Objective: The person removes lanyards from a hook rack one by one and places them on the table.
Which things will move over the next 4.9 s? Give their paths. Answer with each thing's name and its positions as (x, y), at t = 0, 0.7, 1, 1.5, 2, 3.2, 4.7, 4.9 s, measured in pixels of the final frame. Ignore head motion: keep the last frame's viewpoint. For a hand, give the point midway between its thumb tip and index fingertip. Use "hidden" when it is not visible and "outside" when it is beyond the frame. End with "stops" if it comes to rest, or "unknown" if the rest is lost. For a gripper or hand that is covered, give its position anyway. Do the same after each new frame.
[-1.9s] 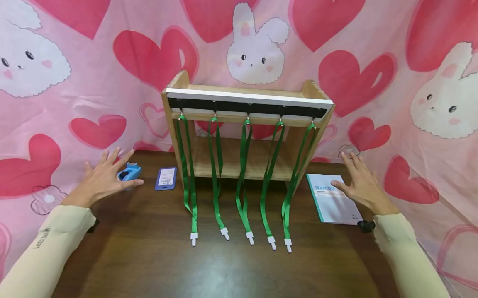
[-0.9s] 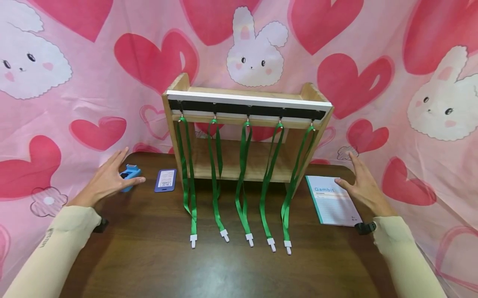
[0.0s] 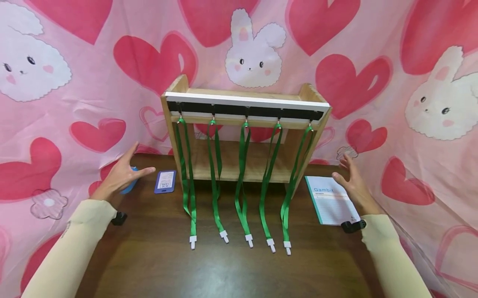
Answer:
left hand: (142, 155) (149, 149) (152, 146) (160, 143) (166, 139) (177, 139) stops
right hand: (341, 163) (333, 159) (330, 156) (329, 151) (325, 145) (313, 134) (307, 129) (305, 128)

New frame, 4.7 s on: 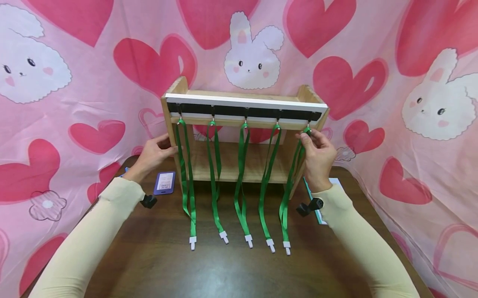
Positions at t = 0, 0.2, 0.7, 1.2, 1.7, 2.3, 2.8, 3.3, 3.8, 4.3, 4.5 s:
green lanyard with white clip: (290, 185) (289, 186) (288, 186) (290, 185) (293, 185) (300, 186) (305, 192) (304, 201) (306, 210) (305, 218) (299, 218)
right hand: (305, 130) (304, 129) (302, 128) (302, 131) (305, 134) (317, 137) (321, 145) (318, 162) (313, 182) (301, 200) (294, 204)

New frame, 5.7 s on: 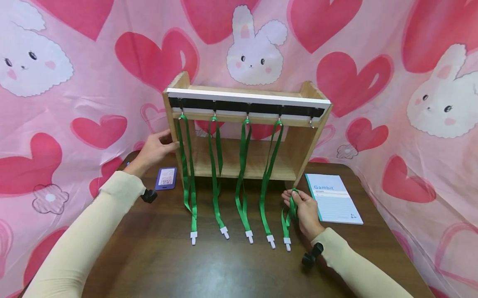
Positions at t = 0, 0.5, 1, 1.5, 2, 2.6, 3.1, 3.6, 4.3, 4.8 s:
right hand: (291, 192) (293, 191) (296, 192) (296, 194) (300, 192) (314, 170) (325, 145) (322, 131) (291, 123) (286, 123)

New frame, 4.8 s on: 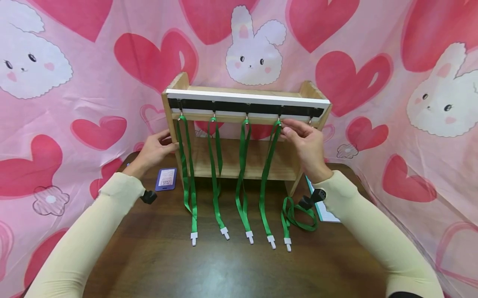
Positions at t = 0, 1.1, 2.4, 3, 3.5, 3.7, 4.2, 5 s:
green lanyard with white clip: (264, 180) (264, 180) (263, 180) (265, 181) (270, 184) (272, 184) (274, 188) (274, 206)
right hand: (285, 123) (272, 125) (273, 124) (280, 129) (293, 142) (296, 144) (295, 156) (278, 190)

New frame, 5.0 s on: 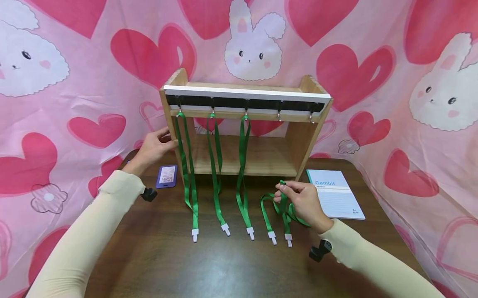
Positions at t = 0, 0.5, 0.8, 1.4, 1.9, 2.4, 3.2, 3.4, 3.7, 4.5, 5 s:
green lanyard with white clip: (275, 203) (270, 212) (267, 213) (267, 210) (266, 211) (266, 212) stops
right hand: (278, 187) (264, 195) (260, 186) (265, 182) (266, 186) (267, 190) (268, 191) (268, 190) (269, 189) (282, 163) (285, 144)

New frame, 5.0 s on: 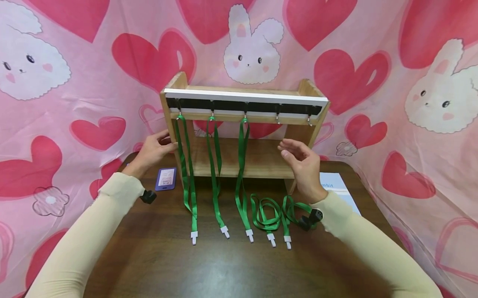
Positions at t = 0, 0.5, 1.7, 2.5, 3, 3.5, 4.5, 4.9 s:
right hand: (283, 146) (276, 134) (246, 126) (239, 125) (238, 124) (237, 123) (243, 127) (252, 136)

